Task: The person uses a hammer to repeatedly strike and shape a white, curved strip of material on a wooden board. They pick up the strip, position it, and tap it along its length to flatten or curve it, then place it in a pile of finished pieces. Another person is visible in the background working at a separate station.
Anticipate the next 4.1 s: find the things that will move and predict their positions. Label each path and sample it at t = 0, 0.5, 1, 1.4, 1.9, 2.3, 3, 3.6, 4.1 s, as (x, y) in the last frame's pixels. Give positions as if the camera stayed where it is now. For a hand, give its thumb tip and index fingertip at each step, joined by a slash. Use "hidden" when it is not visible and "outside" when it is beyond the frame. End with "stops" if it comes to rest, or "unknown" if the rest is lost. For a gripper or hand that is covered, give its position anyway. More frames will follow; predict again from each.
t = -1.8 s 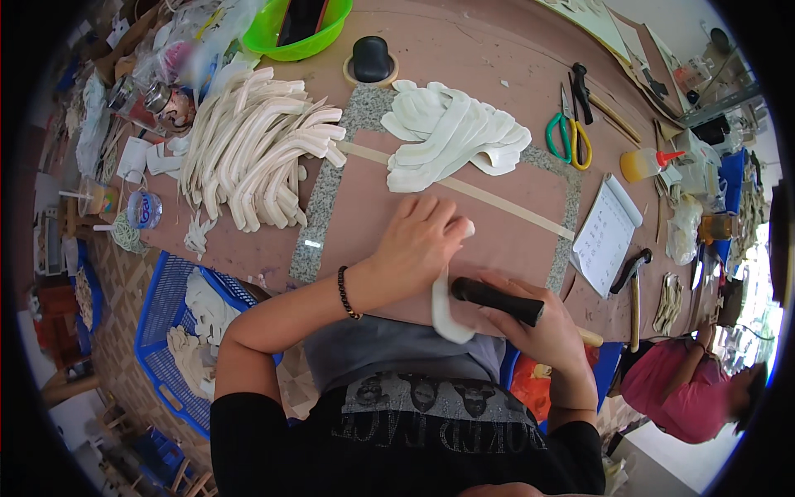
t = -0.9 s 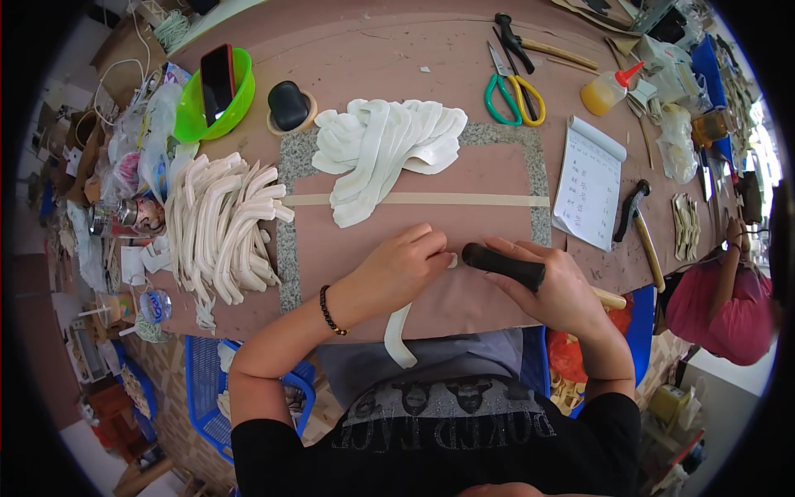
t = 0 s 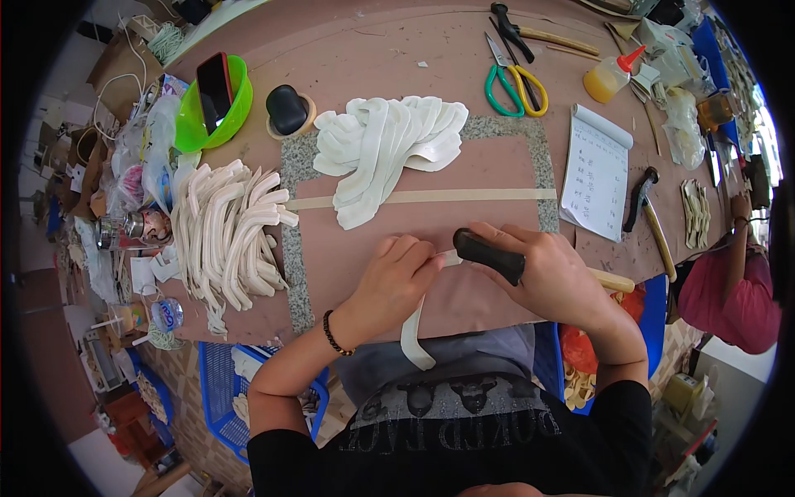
black-headed hammer with wooden handle: (492, 256) (474, 255) (465, 254) (465, 256) (459, 255) (449, 262) (453, 258) (453, 267) (491, 266)
white curved strip: (414, 312) (421, 307) (420, 307) (422, 311) (425, 309) (426, 310) (426, 304) (435, 358) (448, 266)
left hand: (429, 274)/(440, 262) (426, 278)/(429, 264) (424, 277)/(421, 268) (421, 285)/(424, 266) (425, 283)/(424, 271) (424, 282)/(422, 273) (422, 288)/(417, 273) (426, 295)/(425, 277) (429, 280)/(438, 266)
right hand: (498, 267)/(473, 225) (476, 267)/(457, 230) (461, 266)/(450, 230) (456, 268)/(442, 231) (452, 270)/(440, 232) (446, 271)/(435, 234) (456, 271)/(433, 238) (456, 276)/(430, 240) (492, 278)/(472, 236)

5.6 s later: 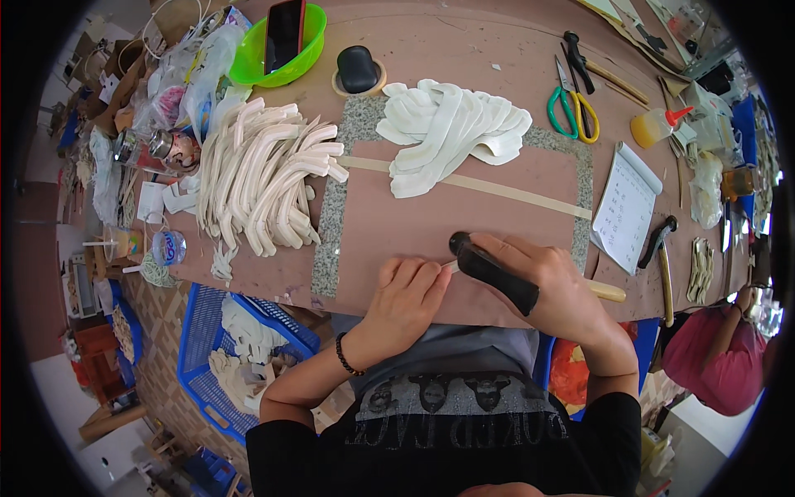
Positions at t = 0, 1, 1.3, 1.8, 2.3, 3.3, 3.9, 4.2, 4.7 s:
black-headed hammer with wooden handle: (497, 275) (472, 277) (502, 275) (493, 269) (474, 271) (465, 275) (472, 269) (478, 268) (468, 271)
white curved strip: (451, 266) (424, 283) (450, 271) (448, 271) (439, 275) (429, 282) (434, 279) (463, 286) (435, 280)
left hand: (435, 291)/(444, 271) (414, 291)/(416, 281) (428, 276)/(440, 268) (422, 284)/(432, 275) (422, 288)/(428, 275) (419, 291)/(418, 277) (423, 292)/(426, 281) (424, 289)/(430, 277) (414, 296)/(426, 278)
right hand: (493, 281)/(480, 245) (481, 289)/(458, 250) (504, 289)/(484, 239) (481, 286)/(471, 247) (474, 286)/(462, 239) (465, 291)/(453, 244) (478, 284)/(455, 236) (487, 283)/(462, 234) (475, 284)/(451, 242)

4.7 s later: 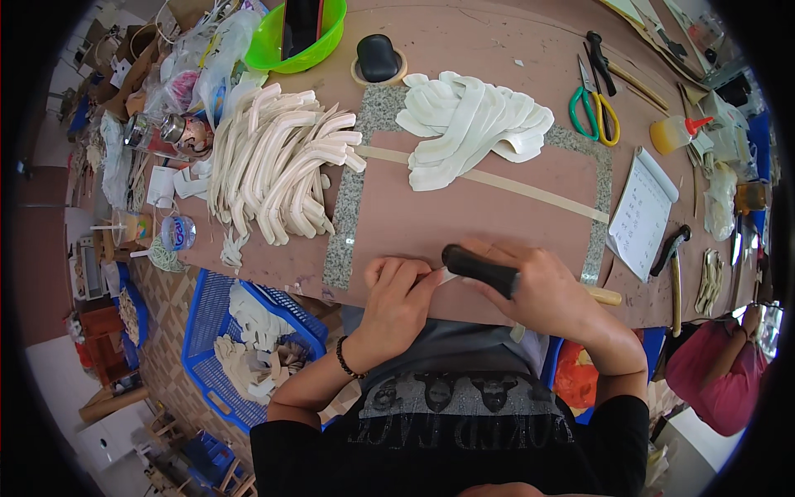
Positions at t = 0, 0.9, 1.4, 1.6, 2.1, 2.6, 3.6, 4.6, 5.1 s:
black-headed hammer with wooden handle: (483, 270) (454, 288) (573, 215) (571, 220) (565, 228) (563, 227) (561, 236) (553, 277) (556, 273)
white curved strip: (448, 276) (488, 293) (509, 302) (382, 208) hidden hidden hidden hidden hidden
white curved strip: hidden hidden hidden hidden hidden (447, 69) (478, 256) (423, 253) (438, 258)
left hand: (427, 292)/(439, 274) (444, 315)/(436, 292) (487, 292)/(486, 276) (361, 234)/(353, 226) (453, 143)/(460, 117) (446, 105)/(438, 71) (494, 266)/(487, 241) (494, 275)/(500, 255) (490, 283)/(500, 255)
right hand: (489, 282)/(468, 239) (453, 297)/(438, 255) (555, 230)/(558, 216) (550, 234)/(555, 221) (540, 237)/(545, 223) (540, 236)/(543, 220) (549, 251)/(549, 212) (552, 293)/(545, 249) (557, 291)/(549, 240)

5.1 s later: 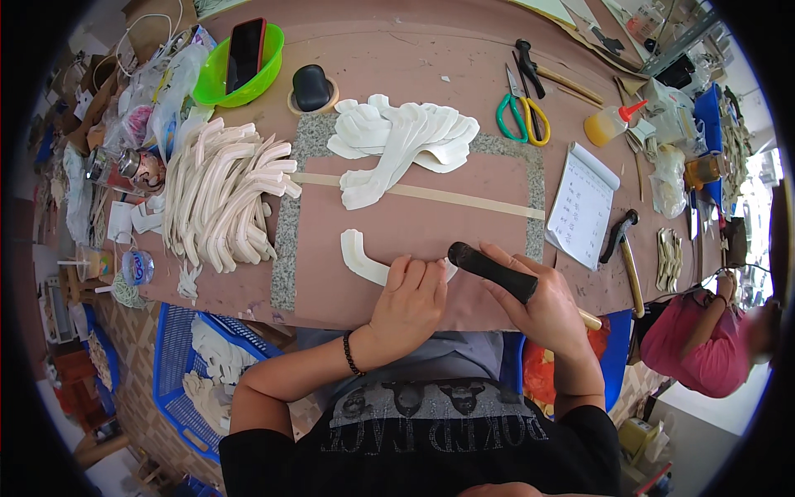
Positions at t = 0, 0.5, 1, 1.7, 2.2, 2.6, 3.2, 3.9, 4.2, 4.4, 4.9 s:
black-headed hammer with wooden handle: (494, 272) (475, 278) (474, 277) (499, 258) (501, 251) (486, 287) (456, 306) (447, 294) (474, 279) (477, 285) (468, 289)
white curved strip: (379, 273) (367, 274) (359, 277) (452, 259) (448, 263) (438, 271) (436, 267) (416, 271) (451, 243) (441, 260) (439, 259)
left hand: (433, 292)/(440, 263) (421, 296)/(433, 273) (410, 304)/(421, 282) (437, 284)/(443, 261) (427, 296)/(437, 266) (417, 309)/(423, 275) (398, 322)/(404, 293) (380, 315)/(390, 300) (414, 303)/(423, 287) (412, 306)/(422, 287) (396, 315)/(412, 293)
right hand: (499, 290)/(482, 241) (480, 290)/(472, 243) (481, 293)/(473, 246) (503, 269)/(498, 217) (502, 276)/(488, 224) (484, 294)/(468, 243) (463, 309)/(442, 264) (466, 306)/(435, 260) (482, 289)/(465, 242) (486, 297)/(466, 247) (468, 306)/(458, 258)

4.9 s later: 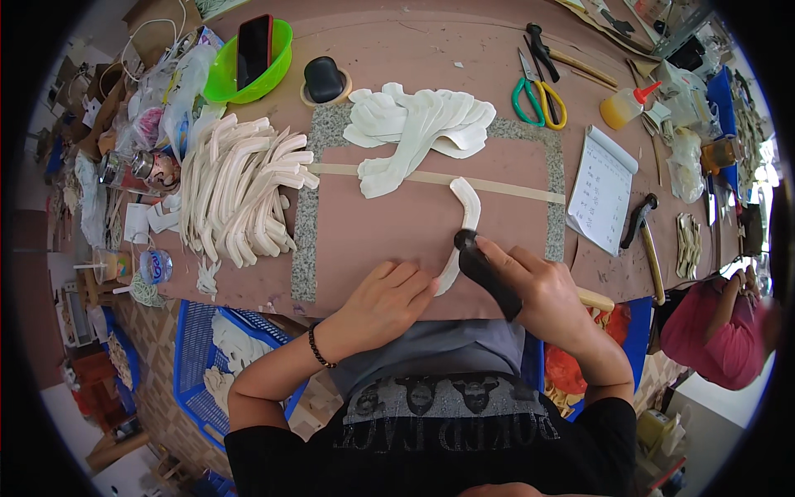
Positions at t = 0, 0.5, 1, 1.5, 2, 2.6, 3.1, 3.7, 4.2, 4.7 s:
black-headed hammer with wooden handle: (489, 276) (478, 280) (461, 295) (451, 282) (445, 286) (514, 274) (512, 252) (522, 231) (505, 241) (506, 233)
white curved strip: (460, 246) (464, 240) (464, 241) (464, 236) (463, 235) (465, 225) (426, 282) (422, 281) (426, 283) (423, 276)
left hand: (417, 304)/(433, 281) (403, 304)/(419, 284) (400, 303)/(411, 285) (413, 313)/(418, 299) (413, 314)/(419, 297) (457, 242)/(477, 227) (460, 237)/(462, 222) (451, 244)/(462, 236) (440, 254)/(460, 232) (436, 248)/(450, 234)
right hand: (490, 293)/(479, 244) (495, 300)/(463, 250) (485, 307)/(447, 261) (467, 293)/(433, 247) (460, 291)/(428, 250) (524, 295)/(501, 249) (523, 272)/(506, 227) (522, 248)/(515, 213) (514, 252)/(504, 214) (506, 246)/(498, 206)

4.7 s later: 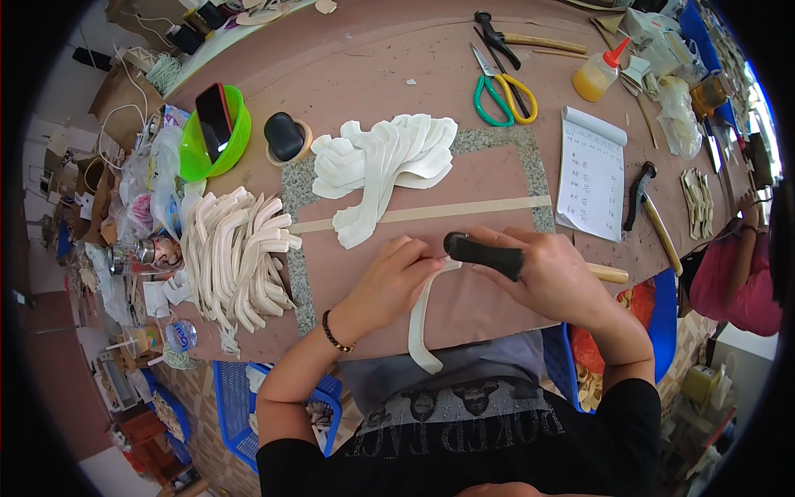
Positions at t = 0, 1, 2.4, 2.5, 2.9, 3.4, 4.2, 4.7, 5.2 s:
black-headed hammer with wooden handle: (487, 256) (461, 256) (460, 260) (459, 262) (483, 256) (478, 274) (454, 295) (475, 271) (466, 294)
white curved strip: (419, 308) (420, 310) (429, 318) (430, 316) (440, 275) (444, 277) (437, 286) (433, 292) (428, 291)
left hand: (427, 278)/(437, 263) (424, 280)/(424, 265) (428, 290)/(424, 277) (431, 292)/(427, 279) (433, 284)/(435, 275) (429, 298)/(436, 280) (415, 321)/(418, 297) (405, 320)/(417, 302) (404, 320)/(420, 293)
right hand: (489, 269)/(474, 230) (465, 274)/(455, 238) (468, 276)/(449, 242) (464, 281)/(450, 247) (478, 275)/(464, 235) (491, 285)/(466, 245) (466, 294)/(438, 262) (484, 287)/(453, 249) (485, 296)/(449, 265)

